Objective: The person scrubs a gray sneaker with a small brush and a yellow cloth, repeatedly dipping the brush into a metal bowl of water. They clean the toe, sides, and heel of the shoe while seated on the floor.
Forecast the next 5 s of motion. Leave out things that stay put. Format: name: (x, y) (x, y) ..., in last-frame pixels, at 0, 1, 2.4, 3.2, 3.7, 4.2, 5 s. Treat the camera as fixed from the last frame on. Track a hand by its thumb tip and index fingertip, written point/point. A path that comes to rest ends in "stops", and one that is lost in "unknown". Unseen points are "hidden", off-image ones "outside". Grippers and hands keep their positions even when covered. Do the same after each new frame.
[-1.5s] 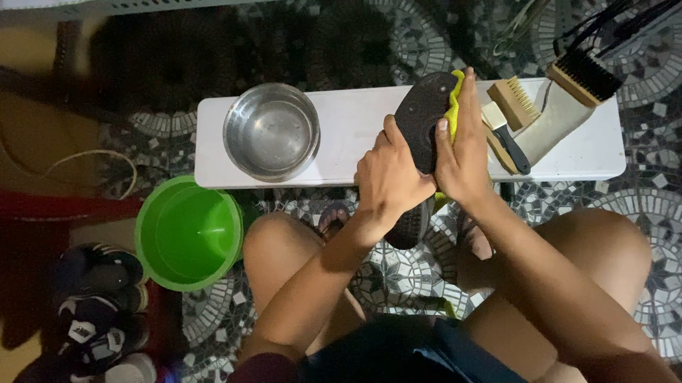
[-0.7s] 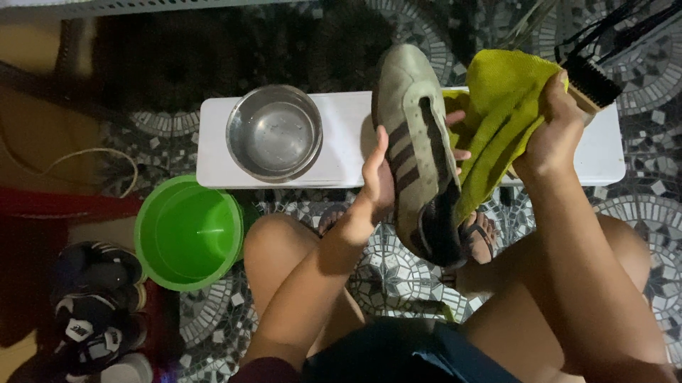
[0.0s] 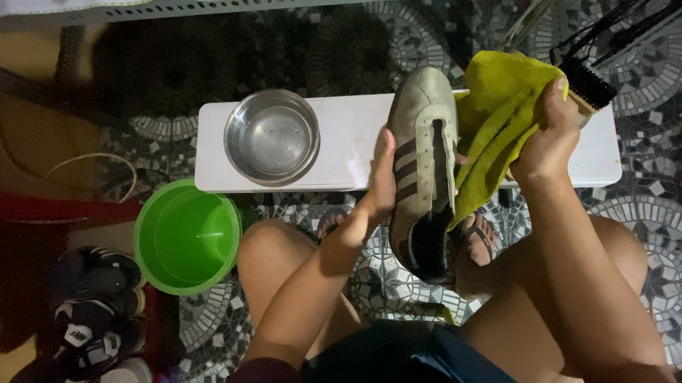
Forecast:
gray striped sneaker: (423, 172) (401, 181) (428, 178) (412, 172) (418, 189) (409, 181) (400, 159)
yellow cloth: (499, 122) (499, 123) (463, 130) (433, 154) (493, 126) (473, 87) (394, 107)
left hand: (385, 129)/(453, 147) (388, 146)/(469, 167) (435, 156)/(417, 151) (396, 135)/(402, 145) (399, 150)/(408, 146) (362, 154)/(420, 147) (382, 121)/(382, 124)
right hand: (562, 80)/(519, 66) (565, 81)/(520, 65) (469, 147)/(453, 98) (441, 188)/(413, 156) (545, 72)/(547, 111) (536, 55)/(488, 38) (435, 165)/(445, 159)

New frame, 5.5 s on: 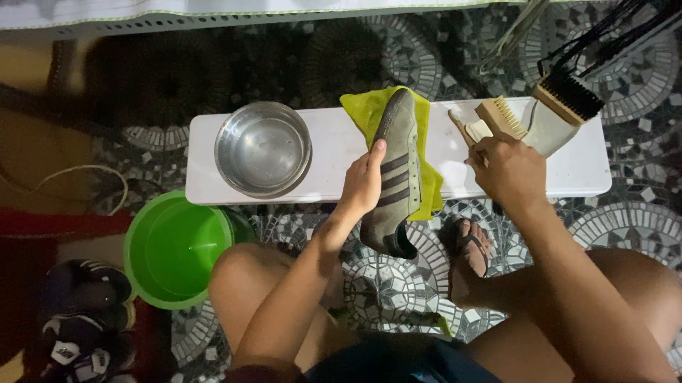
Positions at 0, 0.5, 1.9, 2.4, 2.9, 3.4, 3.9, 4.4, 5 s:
gray striped sneaker: (393, 176) (391, 184) (394, 181) (392, 181) (392, 181) (405, 183) (406, 175) (403, 180) (403, 170)
bamboo toothbrush: (465, 132) (457, 142) (424, 108) (420, 120) (448, 150) (463, 169) stops
black-handled brush with white head: (487, 139) (487, 139) (487, 139) (487, 139) (487, 139) (500, 151) (504, 90) (427, 82) (477, 32)
left hand: (387, 138)/(381, 148) (379, 148)/(385, 153) (377, 141)/(374, 172) (372, 141)/(376, 163) (377, 129)/(374, 151) (407, 125)/(394, 140) (396, 124)/(404, 126) (388, 152)/(388, 131) (386, 135)/(395, 126)
right hand: (474, 156)/(479, 154) (472, 154)/(477, 152) (422, 121)/(455, 120) (419, 129)/(451, 123) (470, 161)/(456, 153) (492, 161)/(512, 154) (498, 101)/(497, 105) (419, 132)/(430, 110) (464, 66)/(488, 53)

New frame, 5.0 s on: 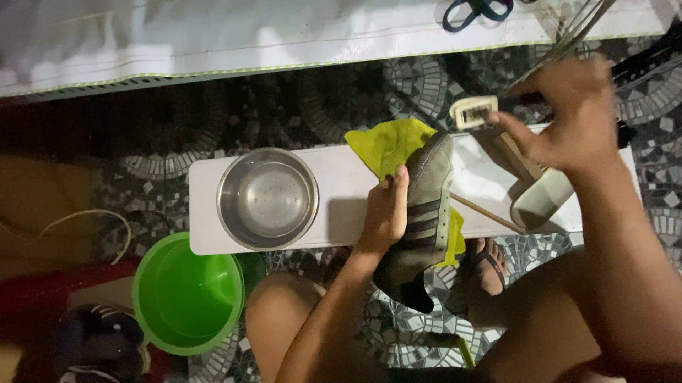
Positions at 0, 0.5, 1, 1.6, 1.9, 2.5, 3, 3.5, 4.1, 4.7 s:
gray striped sneaker: (420, 220) (424, 214) (429, 225) (429, 222) (425, 221) (424, 227) (420, 219) (416, 221) (405, 216) (412, 222)
black-handled brush with white head: (506, 104) (485, 208) (469, 178) (494, 148) (497, 136) (468, 182) (474, 148) (502, 125) (517, 106) (465, 179)
left hand: (399, 184)/(408, 171) (405, 182)/(405, 163) (413, 185)/(414, 181) (422, 172)/(418, 201) (414, 170)/(416, 198) (418, 171)/(412, 194) (407, 169)/(414, 185) (400, 169)/(408, 181) (375, 170)/(374, 162) (396, 170)/(403, 161)
right hand: (485, 118)/(512, 102) (468, 180)/(487, 180) (458, 131)/(492, 152) (497, 99)/(523, 134) (499, 86)/(524, 123) (467, 120)/(484, 146) (469, 103)/(496, 129) (522, 66)/(534, 107) (506, 96)/(509, 109) (447, 182)/(479, 161)

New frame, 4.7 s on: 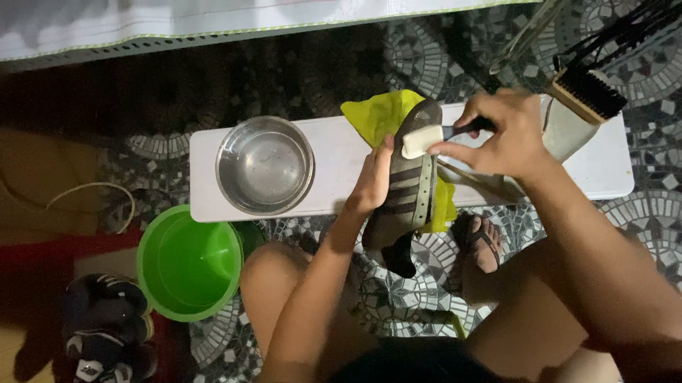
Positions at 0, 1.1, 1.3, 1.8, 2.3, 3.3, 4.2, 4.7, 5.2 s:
gray striped sneaker: (404, 189) (399, 189) (389, 184) (415, 199) (413, 190) (414, 198) (416, 191) (434, 174) (422, 187)
bamboo toothbrush: (468, 178) (468, 178) (468, 178) (481, 195) (497, 157) (451, 142) (399, 141) (284, 200) (261, 212)
black-handled brush with white head: (450, 132) (523, 80) (486, 133) (478, 149) stops
left hand: (388, 136)/(397, 131) (382, 141)/(418, 151) (357, 136)/(416, 149) (394, 141)/(415, 148) (394, 144)/(402, 133) (399, 139)/(419, 136) (396, 125)/(396, 127) (417, 153)/(405, 145) (399, 144)/(392, 139)
right hand: (435, 143)/(467, 122) (494, 85)/(540, 82) (476, 141)/(500, 121) (475, 187)/(479, 178) (509, 158)/(509, 156) (475, 112)/(494, 146) (437, 131)/(428, 138) (319, 184)/(327, 187) (313, 197)/(313, 193)

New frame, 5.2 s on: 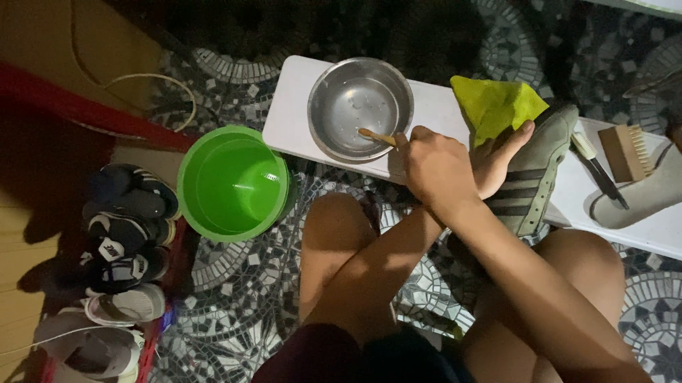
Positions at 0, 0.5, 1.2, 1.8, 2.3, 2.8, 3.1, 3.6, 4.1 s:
gray striped sneaker: (529, 183) (534, 184) (501, 218) (501, 192) (511, 194) stops
bamboo toothbrush: (393, 141) (414, 140) (485, 109) (575, 162) (642, 136) (579, 155) (591, 151) (582, 155) (575, 158)
left hand: (541, 126)/(504, 127) (534, 133)/(463, 151) (531, 119)/(490, 119) (499, 135)/(495, 126) (542, 176)/(532, 140) (540, 168)/(537, 144) (541, 169)/(536, 143) (539, 172)/(537, 151) (537, 174)/(536, 153)
right hand: (414, 155)/(412, 152) (431, 159)/(430, 145) (512, 126)/(504, 112) (588, 161)/(600, 174) (655, 150)/(643, 160) (588, 155)/(610, 158) (595, 151)/(616, 156) (587, 155)/(611, 157) (583, 158)/(605, 159)

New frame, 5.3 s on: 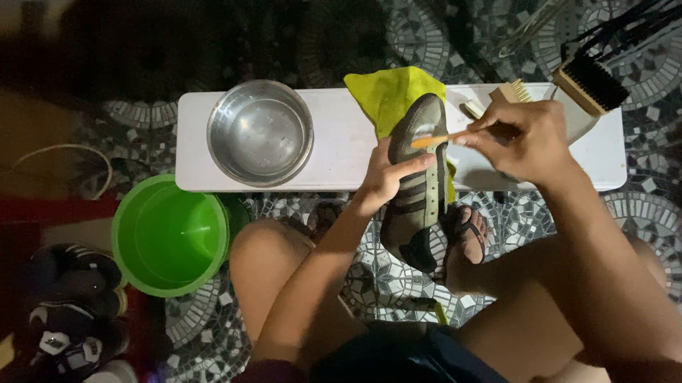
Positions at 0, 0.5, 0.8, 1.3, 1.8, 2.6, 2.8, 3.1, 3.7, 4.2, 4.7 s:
bamboo toothbrush: (456, 136) (459, 130) (454, 145) (461, 131) (462, 121) (451, 144) (451, 146) (463, 122) (461, 135) (529, 88) (472, 140)
left hand: (432, 157)/(427, 128) (433, 158)/(431, 133) (434, 161)/(434, 136) (433, 161)/(436, 138) (431, 160)/(433, 135) (433, 165)/(434, 138) (432, 164)/(436, 142) (432, 161)/(431, 131) (432, 161)/(432, 136) (416, 143)/(421, 147) (394, 121)/(390, 124)
right hand: (460, 136)/(482, 127) (462, 131)/(481, 127) (457, 144)/(478, 138) (458, 140)/(473, 133) (459, 134)/(474, 128) (453, 141)/(473, 134) (458, 138)/(474, 135) (460, 134)/(474, 128) (457, 139)/(477, 134) (532, 93)/(543, 99) (487, 153)/(495, 148)

